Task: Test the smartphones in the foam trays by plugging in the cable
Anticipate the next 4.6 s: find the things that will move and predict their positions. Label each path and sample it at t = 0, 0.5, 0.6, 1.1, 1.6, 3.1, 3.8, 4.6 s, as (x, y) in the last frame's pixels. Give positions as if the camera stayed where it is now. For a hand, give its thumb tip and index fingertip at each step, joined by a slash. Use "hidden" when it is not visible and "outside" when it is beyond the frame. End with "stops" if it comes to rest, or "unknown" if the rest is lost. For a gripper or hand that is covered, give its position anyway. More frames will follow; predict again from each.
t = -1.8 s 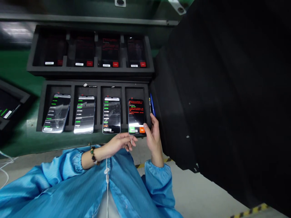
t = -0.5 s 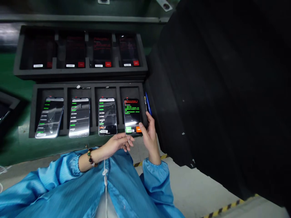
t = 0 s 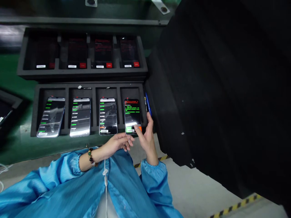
white earphone cable: (105, 171) (106, 170) (106, 170) (106, 170) (106, 170) (107, 152) (107, 155) (102, 152)
left hand: (133, 136)/(134, 141) (132, 136)/(133, 142) (132, 136)/(133, 142) (133, 137)/(133, 142) (132, 137)/(132, 142) (69, 129)/(74, 134) (32, 128)/(43, 132) (35, 129)/(44, 132)
right hand: (135, 125)/(147, 113) (132, 126)/(147, 113) (132, 126)/(147, 113) (131, 126)/(147, 112) (128, 126)/(146, 112) (139, 120)/(134, 112) (108, 130)/(104, 121) (93, 129)/(91, 121)

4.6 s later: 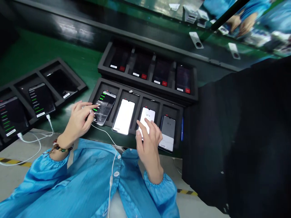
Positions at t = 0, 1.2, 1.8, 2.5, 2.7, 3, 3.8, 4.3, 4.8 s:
white earphone cable: (115, 153) (121, 163) (112, 160) (111, 149) (108, 149) (98, 149) stops
left hand: (93, 112)/(95, 116) (119, 141)/(114, 144) (89, 128)/(84, 139) (90, 122)/(93, 135) (91, 122)/(93, 135) (80, 126)/(81, 130) (33, 134)/(23, 123) (28, 137)/(21, 128) outside
right hand: (139, 132)/(135, 123) (185, 136)/(178, 127) (105, 95)/(107, 93) (100, 90)/(103, 89) (102, 93)/(103, 92) (87, 98)/(90, 92) (16, 135)/(21, 123) (21, 128)/(24, 118) (25, 114)/(18, 110)

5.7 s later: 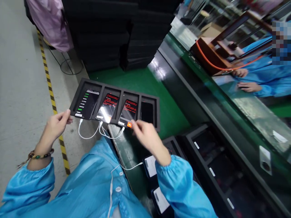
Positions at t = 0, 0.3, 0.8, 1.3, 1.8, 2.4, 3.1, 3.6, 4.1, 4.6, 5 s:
white multi-head charging cable: (102, 132) (102, 132) (103, 133) (101, 133) (103, 134) (107, 138) (112, 133) stops
black smartphone with white label: (147, 113) (147, 113) (147, 113) (147, 113) (147, 113) (147, 114) (146, 119) (144, 120) (143, 120) (141, 120) (141, 119)
left hand: (76, 110)/(73, 119) (81, 114)/(77, 121) (83, 105)/(80, 98) (85, 120)/(83, 122) (99, 121)/(93, 127) (107, 119)/(103, 127) (151, 138)/(145, 140) (149, 139)/(142, 141) (148, 137)/(141, 140) (146, 135)/(139, 137) (147, 134)/(138, 140)
right hand: (130, 121)/(131, 130) (118, 133)/(119, 138) (119, 127)/(117, 130) (120, 124)/(118, 126) (118, 127)/(115, 132) (143, 121)/(149, 116) (148, 105)/(150, 107) (149, 106)/(150, 109) (149, 106)/(150, 109) stops

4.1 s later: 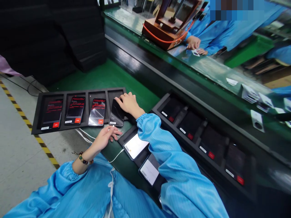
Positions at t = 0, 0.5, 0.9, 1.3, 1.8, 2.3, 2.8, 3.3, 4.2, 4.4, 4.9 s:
left hand: (117, 126)/(117, 131) (115, 125)/(115, 130) (114, 124)/(115, 132) (117, 126)/(118, 135) (115, 129)/(117, 135) (113, 131)/(114, 134) (114, 133)/(113, 137) stops
right hand: (115, 98)/(119, 101) (116, 98)/(119, 102) (115, 98)/(118, 102) (114, 104)/(117, 100) (110, 113)/(119, 105) (107, 116)/(119, 103) (112, 119)/(119, 104) (115, 112)/(120, 100) (116, 114)/(120, 100) (115, 115)/(119, 101) (116, 111)/(120, 101)

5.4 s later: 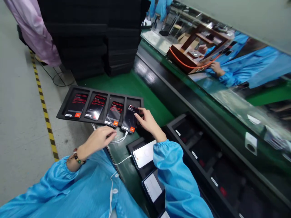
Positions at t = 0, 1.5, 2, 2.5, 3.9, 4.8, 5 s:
white multi-head charging cable: (114, 142) (114, 142) (114, 142) (99, 127) (99, 125) stops
black foam tray: (104, 108) hidden (112, 101) (114, 99) stops

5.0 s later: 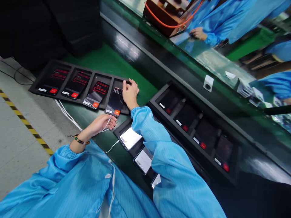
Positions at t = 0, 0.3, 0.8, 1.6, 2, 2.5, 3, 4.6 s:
white multi-head charging cable: (73, 121) (73, 121) (73, 121) (73, 121) (73, 121) (73, 121) (73, 121) (79, 129)
left hand: (114, 116)/(115, 121) (114, 116)/(115, 121) (114, 116)/(115, 121) (114, 116)/(116, 121) (114, 117)/(115, 121) (114, 117)/(115, 121) (113, 116)/(115, 121) (31, 92)/(30, 91)

